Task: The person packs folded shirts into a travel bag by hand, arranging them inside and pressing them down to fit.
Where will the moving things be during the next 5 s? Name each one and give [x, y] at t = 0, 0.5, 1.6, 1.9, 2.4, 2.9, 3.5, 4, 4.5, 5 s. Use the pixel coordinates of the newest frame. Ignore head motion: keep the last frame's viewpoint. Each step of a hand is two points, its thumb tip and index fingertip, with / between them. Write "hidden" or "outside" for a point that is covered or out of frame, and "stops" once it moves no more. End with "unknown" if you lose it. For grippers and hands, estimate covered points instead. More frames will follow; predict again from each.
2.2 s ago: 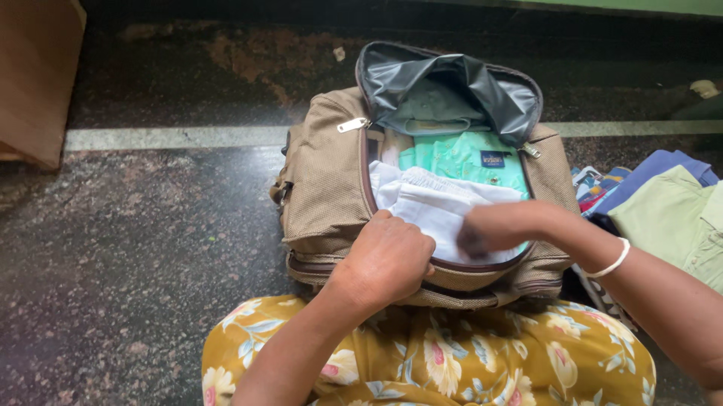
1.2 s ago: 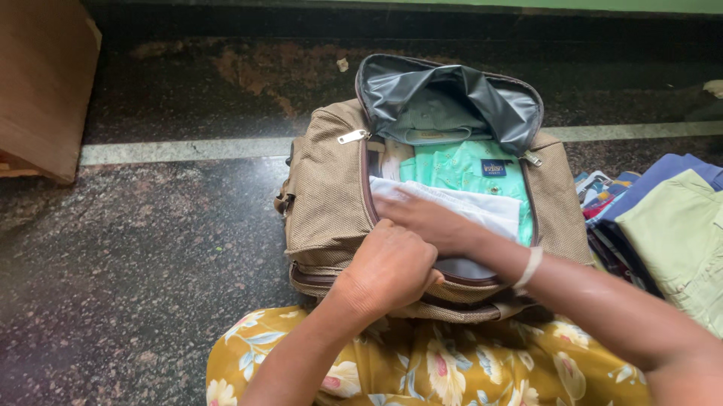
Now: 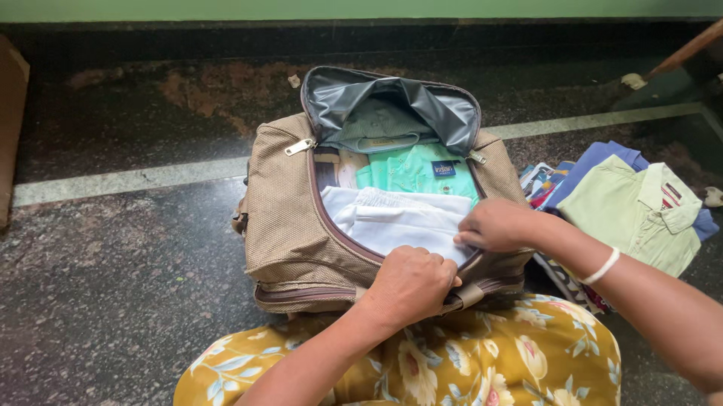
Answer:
brown travel bag: [384, 209] [386, 214] [390, 213] [389, 219] [378, 222] stops
left hand: [457, 284]/[436, 283] [456, 289]/[433, 282] [431, 273]/[390, 266] [426, 268]/[390, 263] [358, 250]/[351, 183] [348, 201]/[345, 181] [343, 205]/[341, 183] [339, 224]/[340, 181] [338, 211]/[336, 180] [343, 212]/[340, 181]
right hand: [457, 241]/[470, 239] [435, 216]/[441, 200] [365, 191]/[370, 142] [365, 192]/[372, 146] [406, 228]/[419, 163] [404, 249]/[416, 183] [402, 256]/[418, 186] stops

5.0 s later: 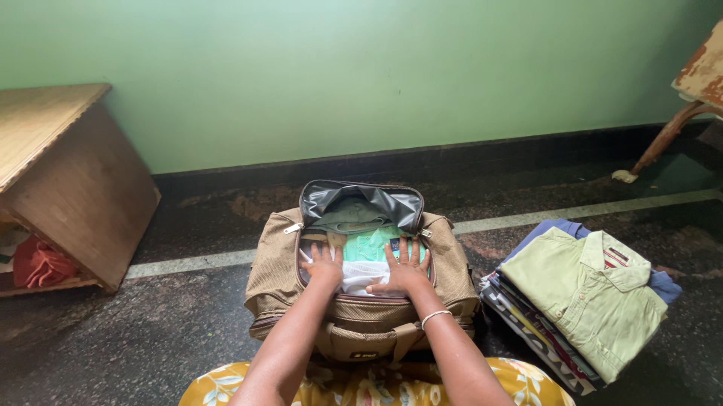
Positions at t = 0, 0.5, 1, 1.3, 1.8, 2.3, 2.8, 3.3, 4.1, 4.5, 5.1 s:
pale green collared shirt: [585, 295] [585, 295] [585, 295] [585, 295] [585, 295] [585, 295] [585, 295] [585, 295] [619, 274] [556, 238] [354, 217]
left hand: [337, 268]/[338, 245] [338, 268]/[338, 245] [343, 281]/[339, 242] [372, 275]/[358, 220] [368, 279]/[358, 226] [353, 276]/[329, 229] [351, 280]/[331, 233] [399, 249]/[392, 231] [471, 261]/[479, 264] [449, 249]/[479, 255] [323, 216]/[340, 210]
right hand: [368, 295]/[388, 244] [368, 293]/[388, 243] [374, 288]/[387, 239] [365, 250]/[379, 214] [362, 258]/[374, 224] [349, 262]/[358, 226] [343, 264]/[350, 228] [513, 280]/[531, 259] [617, 266]/[623, 265] [582, 224]/[573, 222] [357, 244]/[337, 225]

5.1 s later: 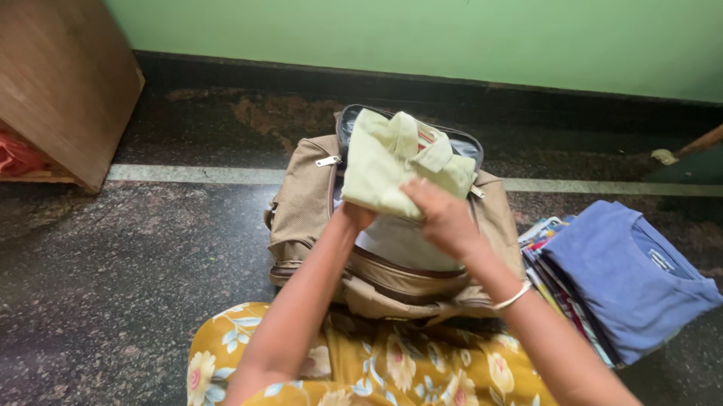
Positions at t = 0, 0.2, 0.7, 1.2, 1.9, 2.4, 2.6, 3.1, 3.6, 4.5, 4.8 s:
pale green collared shirt: [404, 169] [402, 181] [384, 185] [396, 191] [402, 197] [404, 202] [402, 201] [405, 209] [403, 216] [402, 207] [405, 204]
brown travel bag: [395, 226] [393, 218] [401, 211] [393, 210] [394, 197] [396, 204] stops
left hand: [376, 165]/[393, 160] [356, 194]/[354, 182] [353, 219]/[355, 198] [354, 213]/[345, 215] [361, 193]/[352, 204] [366, 196]/[348, 209] stops
right hand: [418, 209]/[400, 184] [408, 230]/[386, 206] [398, 231]/[376, 203] [387, 254]/[370, 221] [355, 234]/[344, 199] [351, 222]/[343, 202] [350, 204]/[344, 185] [346, 199]/[346, 185] [356, 194]/[356, 173] [367, 260]/[362, 247] [367, 257]/[362, 243]

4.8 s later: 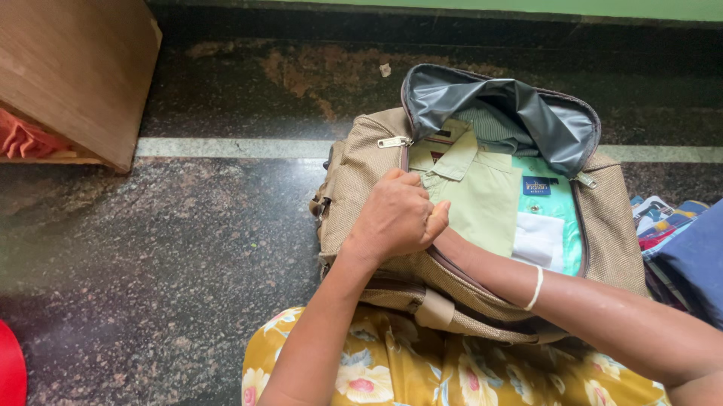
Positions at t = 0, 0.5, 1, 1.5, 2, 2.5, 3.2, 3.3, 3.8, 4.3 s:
pale green collared shirt: [472, 197] [466, 203] [465, 205] [461, 202] [460, 207] [465, 200] [466, 197] [469, 196] [468, 200] [461, 202]
right hand: [427, 265]/[419, 246] [408, 252]/[400, 232] [421, 267]/[410, 248] [436, 238]/[416, 204] [420, 211]/[417, 162] [400, 181]/[403, 169] [444, 198]/[429, 207] [447, 200]/[430, 212] [446, 200]/[433, 210] [405, 243]/[399, 227]

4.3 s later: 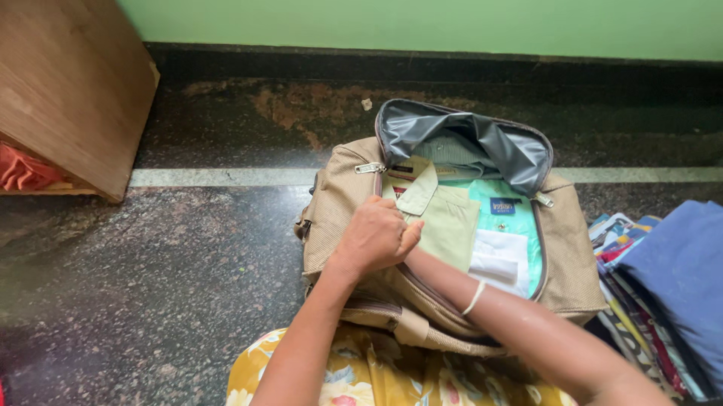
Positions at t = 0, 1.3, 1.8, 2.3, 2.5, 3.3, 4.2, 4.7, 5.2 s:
pale green collared shirt: [436, 221] [422, 226] [422, 226] [422, 226] [422, 226] [422, 226] [412, 226] [417, 241] [423, 245]
brown travel bag: [450, 239] [453, 252] [455, 252] [454, 257] [454, 254] stops
left hand: [421, 227]/[396, 240] [465, 337]/[429, 311] [465, 339]/[431, 314] [488, 359]/[482, 308] [488, 351]/[467, 311] [456, 299]/[451, 215] [455, 224]/[477, 198] [417, 211]/[428, 205] [425, 216]/[437, 207]
right hand: [386, 263]/[380, 248] [421, 284]/[409, 240] [438, 302]/[418, 233] [455, 308]/[446, 236] [452, 301]/[445, 234] [468, 287]/[478, 226] [478, 279]/[486, 232] [487, 260]/[490, 237] [456, 286]/[434, 270]

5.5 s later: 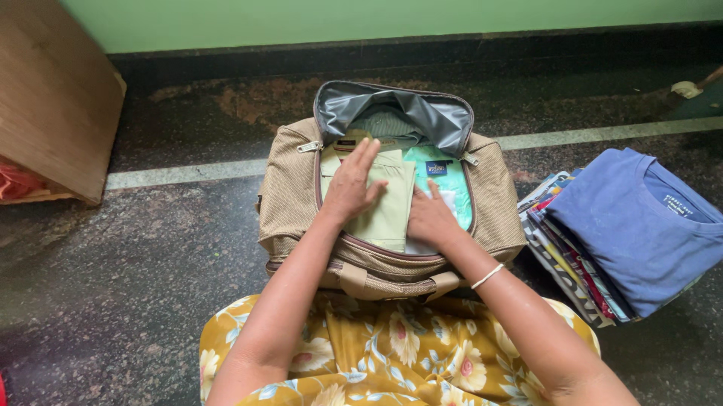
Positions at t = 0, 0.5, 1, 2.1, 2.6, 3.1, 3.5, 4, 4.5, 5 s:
left hand: [385, 182]/[376, 140] [392, 191]/[382, 157] stops
right hand: [397, 222]/[389, 198] [400, 231]/[406, 184] [395, 254]/[394, 191] [391, 256]/[395, 192] stops

